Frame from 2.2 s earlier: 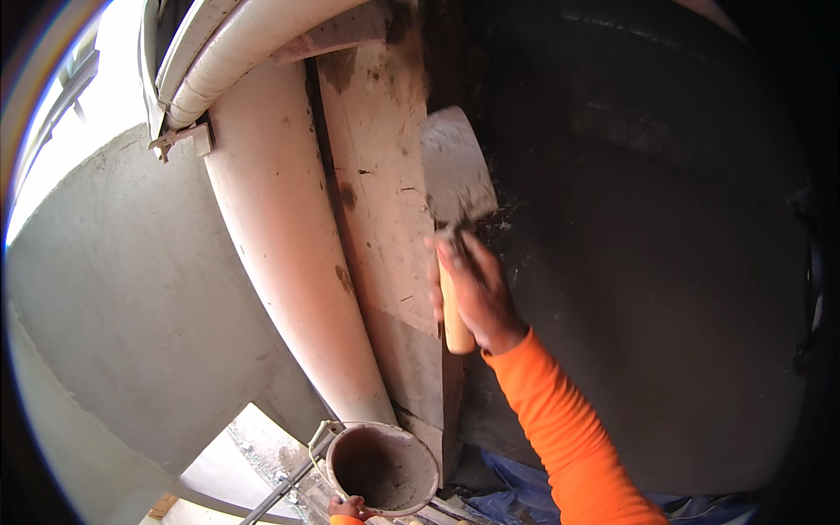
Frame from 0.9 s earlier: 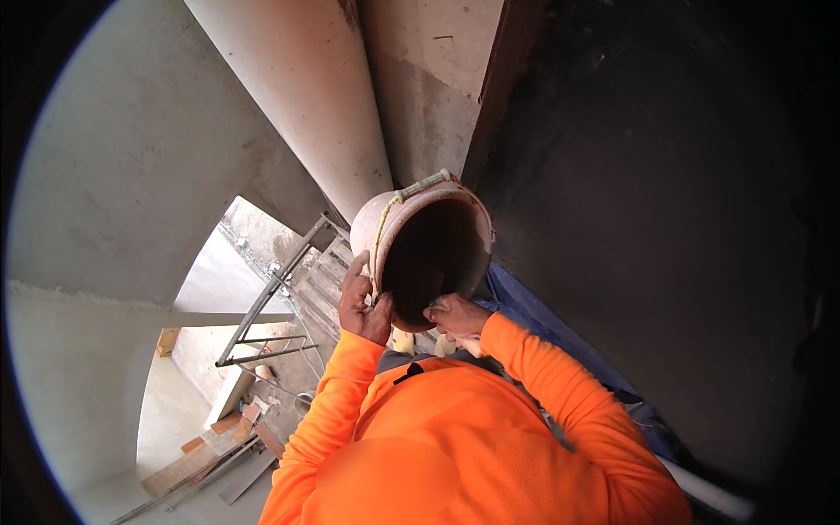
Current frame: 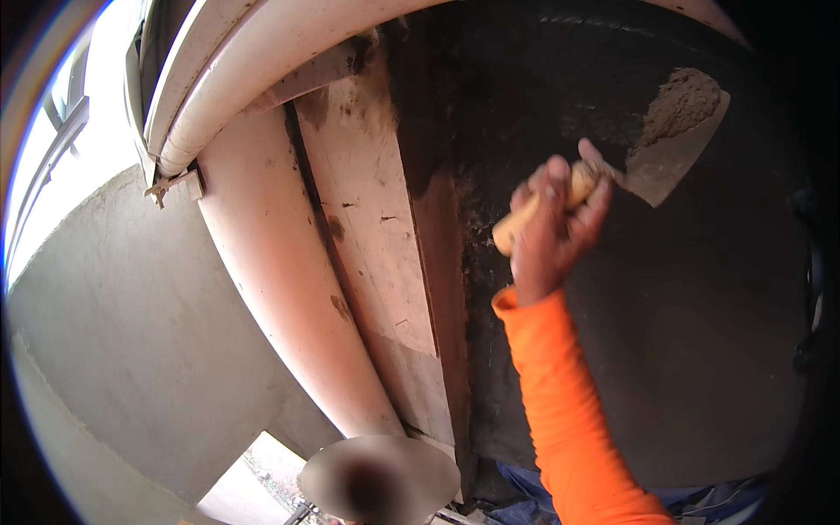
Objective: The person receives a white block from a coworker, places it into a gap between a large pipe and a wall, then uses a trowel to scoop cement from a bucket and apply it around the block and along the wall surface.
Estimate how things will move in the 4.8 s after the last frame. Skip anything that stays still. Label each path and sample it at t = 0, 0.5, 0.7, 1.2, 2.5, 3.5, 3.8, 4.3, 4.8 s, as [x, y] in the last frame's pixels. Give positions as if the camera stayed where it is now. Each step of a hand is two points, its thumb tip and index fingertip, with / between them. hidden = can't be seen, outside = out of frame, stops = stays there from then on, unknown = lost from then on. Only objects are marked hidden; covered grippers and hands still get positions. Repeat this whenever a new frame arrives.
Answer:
trowel with wooden handle: [643, 171] [396, 269] [401, 432] [411, 491] [443, 514] [447, 483] [499, 366] [533, 88] [481, 126]
cement bucket with wire handle: [378, 483] [359, 507] [373, 505] [400, 473] [422, 486] [426, 471] [411, 479] [378, 485] [382, 483]
left hand: [356, 521]/[348, 514] outside outside [371, 506]/[367, 491] [386, 514]/[382, 489] [393, 498]/[387, 491] [381, 504]/[373, 497] [349, 522]/[344, 521] [353, 522]/[346, 522]
right hand: [543, 176]/[563, 153] [375, 348]/[384, 324] [425, 469]/[426, 453] [432, 508]/[428, 497] [436, 510]/[444, 516] [459, 498]/[454, 508] [504, 409]/[485, 406] [488, 88]/[517, 74] [430, 174]/[446, 162]

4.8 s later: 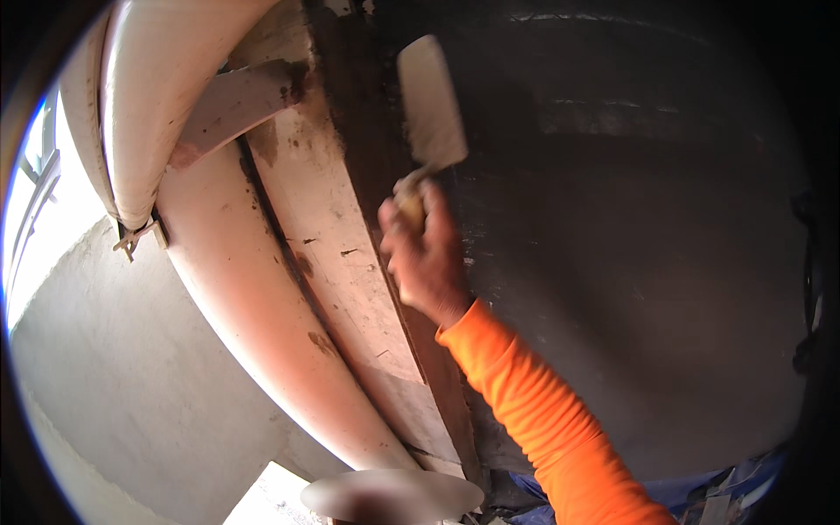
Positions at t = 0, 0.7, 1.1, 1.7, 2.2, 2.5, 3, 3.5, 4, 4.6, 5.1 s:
trowel with wooden handle: [430, 142] [381, 64] [364, 83] [410, 460] [424, 206] [403, 77] [406, 123] [378, 137] [382, 142] [400, 169] [375, 332]
cement bucket with wire handle: [387, 508] [382, 503] [378, 499] [418, 469] [393, 492] [373, 513] [365, 516] [374, 512] [376, 509] [378, 515] [390, 505]
left hand: outside outside outside [418, 517]/[399, 508] outside outside outside outside outside outside outside
right hand: [378, 204]/[397, 186] [382, 50]/[380, 78] [364, 79]/[374, 96] [430, 462]/[443, 454] [438, 223]/[437, 236] [409, 67]/[418, 92] [410, 113]/[423, 137] [391, 136]/[393, 152] [396, 153]/[401, 166] [402, 164]/[408, 182] [402, 347]/[415, 352]

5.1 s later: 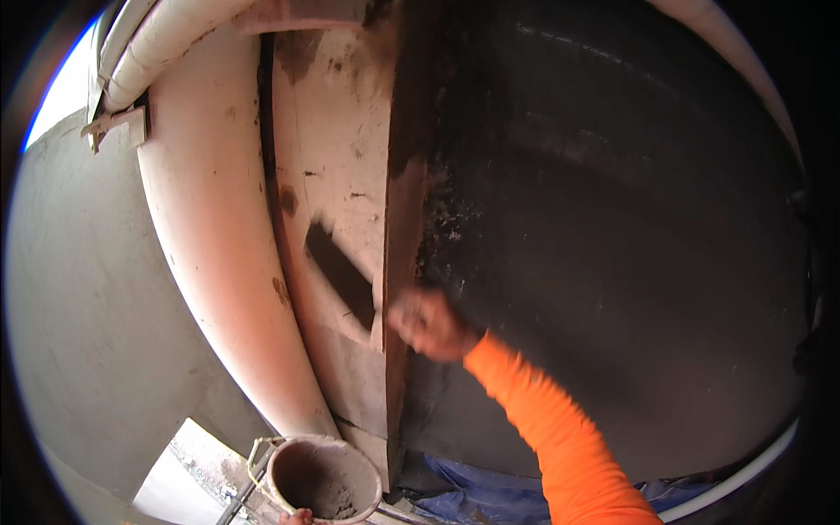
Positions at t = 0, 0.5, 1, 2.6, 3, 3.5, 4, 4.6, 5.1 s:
trowel with wooden handle: [362, 297] [388, 460] [374, 503] [463, 387] [682, 154] [497, 118] [499, 19] [463, 74] [428, 99]
cement bucket with wire handle: [323, 482] [358, 479] [359, 489] [342, 482] [319, 486] [318, 490] [320, 490] [300, 484] [312, 483]
left hand: [299, 509]/[294, 505] [336, 512]/[327, 496] outside/[327, 506] [320, 516]/[304, 509] outside outside outside outside outside
right hand: [393, 318]/[402, 325] [415, 474]/[416, 466] [393, 511]/[392, 503] [484, 421]/[459, 417] [614, 117]/[642, 117] [457, 186]/[476, 159] [506, 14]/[499, 27] [471, 75]/[463, 85] [431, 111]/[425, 115]

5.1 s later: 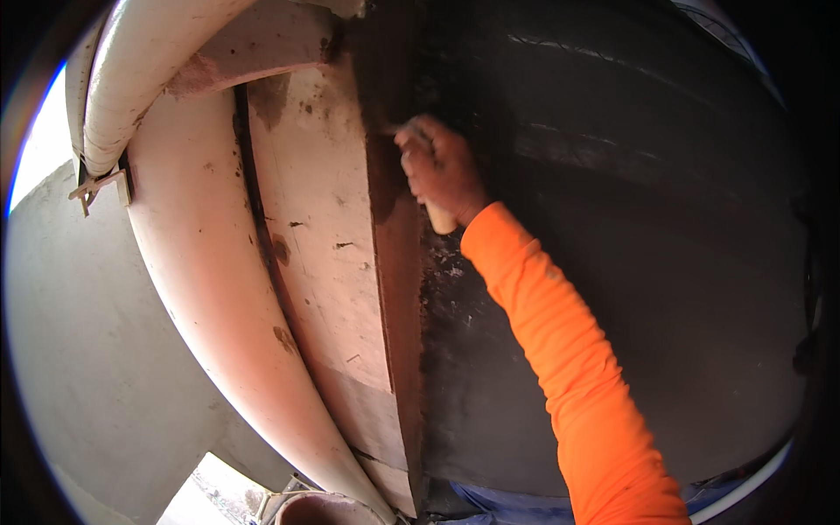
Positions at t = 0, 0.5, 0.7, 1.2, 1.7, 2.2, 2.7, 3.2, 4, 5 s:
trowel with wooden handle: [396, 129] [390, 494] [394, 494] outside outside outside stops
cement bucket with wire handle: [327, 512] [363, 515] [366, 512] outside outside outside outside outside outside outside
right hand: [400, 141]/[396, 145] [416, 503]/[424, 493] [418, 516]/[421, 504] outside outside outside outside outside outside outside

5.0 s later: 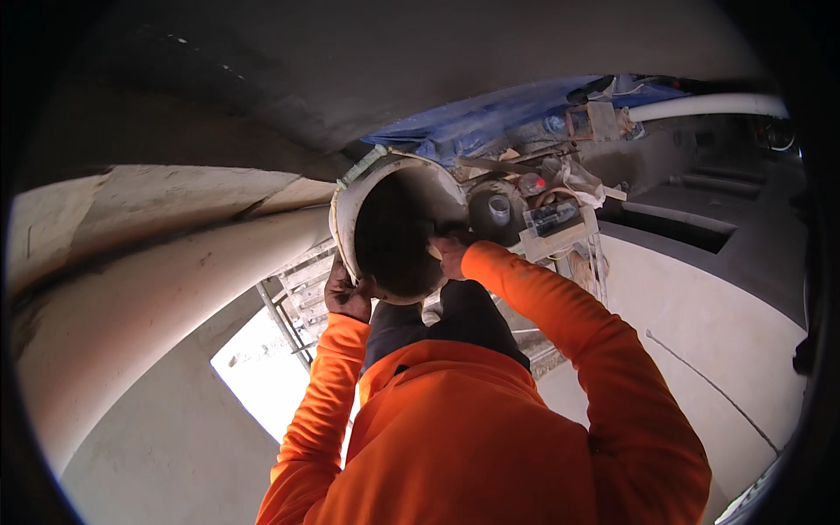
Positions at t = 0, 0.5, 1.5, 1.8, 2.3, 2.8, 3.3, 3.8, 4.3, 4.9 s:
trowel with wooden handle: [430, 249] [392, 265] [344, 158] [379, 211] [404, 204] [402, 198] [371, 202] [361, 176] [372, 209] [373, 229]
cement bucket with wire handle: [400, 227] [371, 229] [384, 195] [379, 210] [374, 202] [368, 208] [364, 203] [358, 216] stops
left hand: [367, 273]/[360, 257] [335, 293]/[327, 277] [363, 266]/[350, 248] [359, 282]/[337, 260] [360, 274]/[341, 253] [363, 270]/[342, 255] [368, 279]/[349, 267] [364, 283]/[345, 272] [366, 284]/[335, 265] [363, 288]/[342, 276]
right hand: [436, 260]/[431, 235] [394, 288]/[391, 263] [393, 170]/[391, 162] [422, 200]/[395, 191] [452, 200]/[424, 187] [434, 216]/[420, 205] [419, 213]/[387, 200] [408, 182]/[386, 172] [412, 205]/[380, 196] [388, 233]/[379, 217]

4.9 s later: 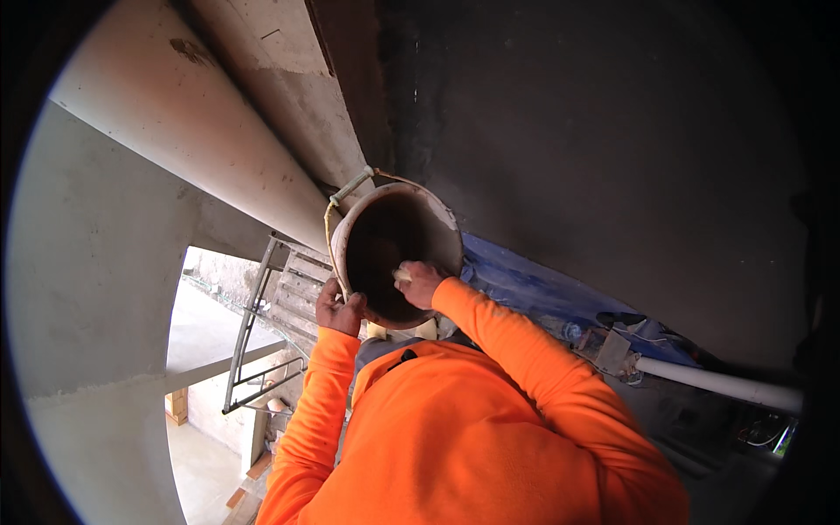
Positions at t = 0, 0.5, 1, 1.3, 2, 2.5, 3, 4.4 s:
trowel with wooden handle: [396, 273] [403, 272] [420, 268] [405, 262] [422, 234] [427, 257] [416, 289] [422, 245]
cement bucket with wire handle: [396, 255] [395, 255] [396, 260] [399, 256] [401, 255] [399, 257] [396, 254] [387, 236]
left hand: [359, 298]/[355, 278] [357, 293]/[354, 274] [355, 294]/[352, 278] [359, 293]/[355, 271] [365, 298]/[359, 271] [366, 299]/[357, 266] [363, 289]/[353, 265] [342, 280]/[333, 242]
right hand: [403, 283]/[406, 270] [417, 294]/[410, 268] [431, 286]/[424, 266] [419, 285]/[411, 265] [443, 268]/[436, 247] [441, 281]/[432, 263] [421, 304]/[419, 290] [427, 275]/[436, 256]

